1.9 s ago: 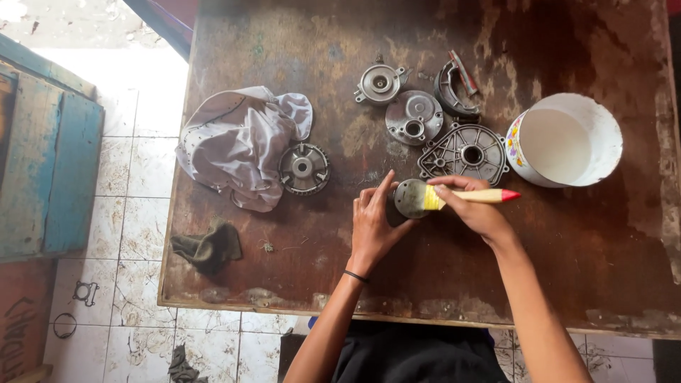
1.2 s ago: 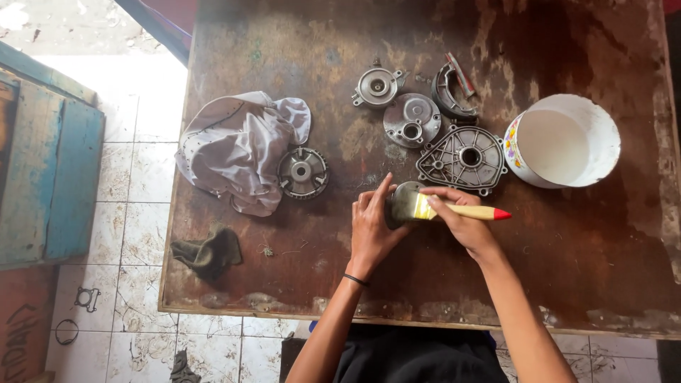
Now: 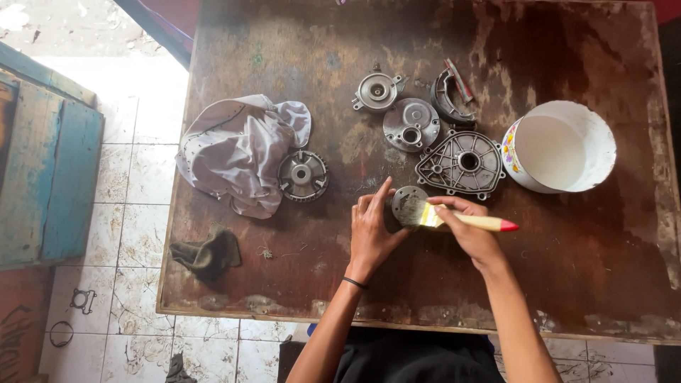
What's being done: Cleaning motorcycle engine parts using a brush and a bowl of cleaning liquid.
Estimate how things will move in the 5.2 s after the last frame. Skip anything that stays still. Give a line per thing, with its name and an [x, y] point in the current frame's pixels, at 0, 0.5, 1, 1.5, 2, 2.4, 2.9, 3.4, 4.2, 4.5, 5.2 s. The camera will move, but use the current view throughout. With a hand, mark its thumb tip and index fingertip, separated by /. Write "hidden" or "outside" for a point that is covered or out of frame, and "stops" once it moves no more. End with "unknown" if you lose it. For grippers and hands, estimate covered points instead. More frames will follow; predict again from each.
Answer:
yellow paintbrush with red tip: [458, 218] [453, 216] [477, 206] [455, 216] [459, 204] [452, 212] [467, 210] [449, 218] [457, 205] [464, 213] [469, 231]
right hand: [439, 205]/[433, 198] [434, 201]/[426, 197] [451, 194]/[441, 189] [439, 203]/[431, 194] [435, 197]/[426, 189] [432, 203]/[425, 194] [439, 198]/[432, 191] [434, 205]/[428, 194] [432, 195]/[427, 187] [438, 197]/[433, 187] [448, 216]/[440, 205]

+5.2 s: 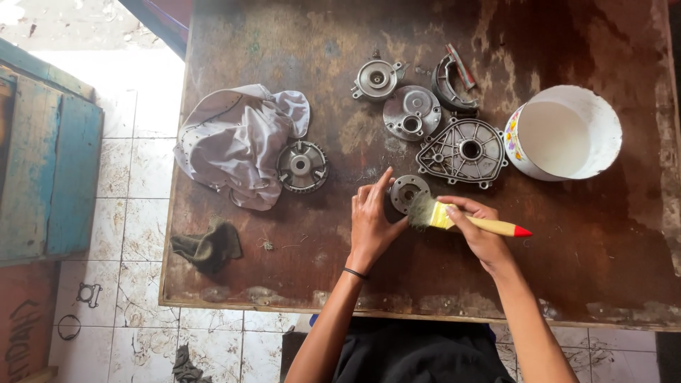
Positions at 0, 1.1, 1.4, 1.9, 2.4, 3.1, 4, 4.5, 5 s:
yellow paintbrush with red tip: [469, 221] [466, 209] [467, 209] [476, 201] [464, 194] [443, 202] [444, 199] [452, 196] [462, 199]
right hand: [448, 206]/[440, 196] [448, 194]/[438, 187] [449, 195]/[439, 188] [454, 192]/[445, 184] [444, 183]/[433, 177] [428, 186]/[418, 180] [425, 187]/[416, 181] [430, 186]/[422, 178] [440, 191]/[432, 184]

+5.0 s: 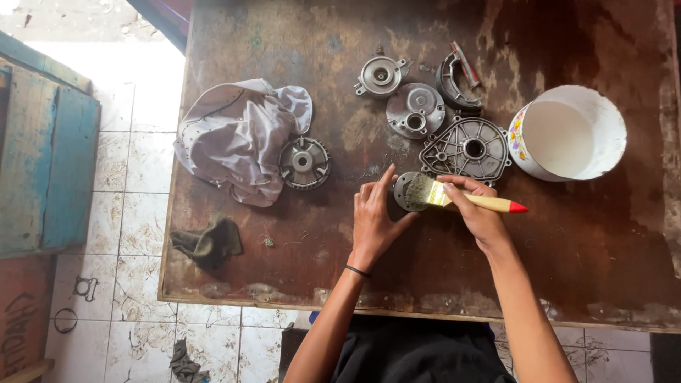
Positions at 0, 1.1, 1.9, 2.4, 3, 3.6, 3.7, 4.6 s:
yellow paintbrush with red tip: [466, 199] [449, 239] [453, 214] [461, 213] [448, 225] [459, 217] [463, 217] [474, 223]
right hand: [444, 190]/[435, 183] [437, 218]/[435, 209] [431, 201]/[429, 188] [440, 198]/[435, 187] [434, 206]/[432, 196] [438, 202]/[435, 190] [441, 200]/[439, 188] [456, 205]/[454, 192]

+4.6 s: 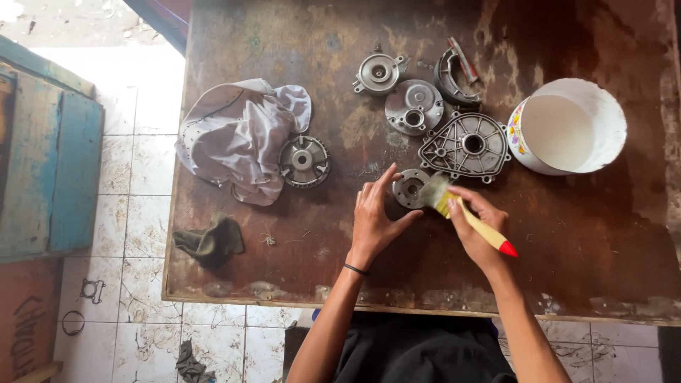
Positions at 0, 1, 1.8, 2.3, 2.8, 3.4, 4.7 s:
yellow paintbrush with red tip: [469, 219] [447, 233] [454, 215] [453, 209] [452, 197] [454, 199] [472, 218]
left hand: [418, 214]/[392, 162] [396, 195]/[388, 165] [391, 187]/[390, 167] [387, 187]/[386, 167] [386, 188]/[385, 168] [388, 187]/[387, 168] [392, 187]/[396, 177]
right hand: [451, 201]/[450, 188] [434, 211]/[434, 199] [435, 199]/[435, 186] [431, 195]/[426, 182] [434, 182]/[429, 173] [438, 185]/[430, 180] [449, 207]/[441, 198]

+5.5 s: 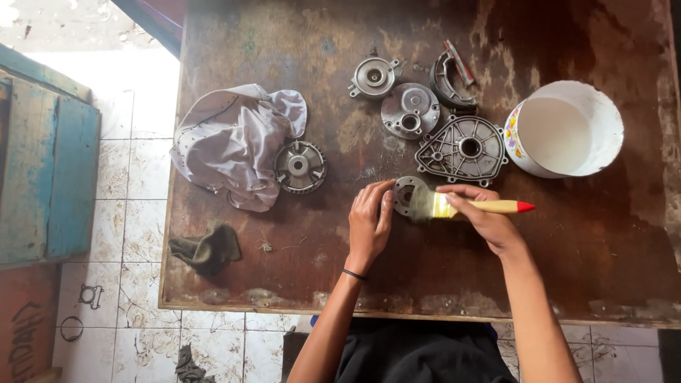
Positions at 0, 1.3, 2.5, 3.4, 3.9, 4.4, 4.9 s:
yellow paintbrush with red tip: [471, 206] [461, 214] [457, 199] [439, 213] [452, 217] [479, 213] [465, 222]
right hand: [450, 194]/[440, 188] [440, 207]/[430, 200] [438, 187]/[431, 180] [415, 205]/[407, 198] [433, 202]/[426, 193] [454, 205]/[446, 195] [443, 216]/[434, 208]

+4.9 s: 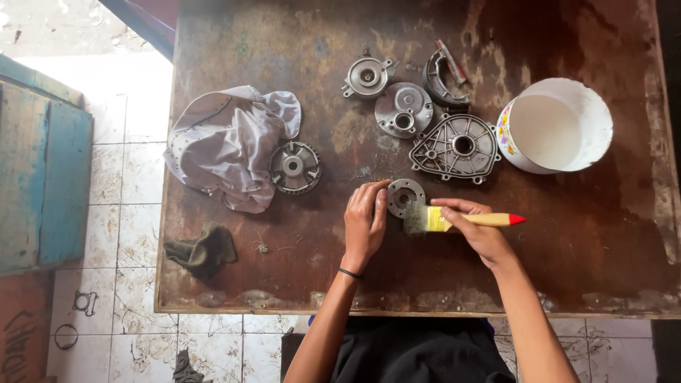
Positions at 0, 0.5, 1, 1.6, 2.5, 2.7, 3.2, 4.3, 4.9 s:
yellow paintbrush with red tip: [464, 219] [463, 224] [452, 213] [491, 227] [506, 233] [508, 235] [513, 237] [598, 138] [567, 133]
small round metal disc with holes: [405, 198] [408, 196] [407, 197] [401, 204] [408, 203] [410, 205] stops
left hand: [383, 191]/[388, 182] [385, 189]/[389, 181] [385, 190]/[389, 181] [411, 224]/[393, 173] [414, 226]/[402, 206] [421, 225]/[404, 203] [427, 205]/[414, 192] [418, 240]/[398, 181] [406, 234]/[410, 174]
right hand: [442, 213]/[433, 206] [447, 209]/[437, 202] [432, 203]/[425, 193] [475, 212]/[465, 202] [491, 216]/[481, 205] [495, 216]/[484, 205] [503, 219]/[493, 207] [589, 124]/[596, 111] [535, 123]/[543, 111]

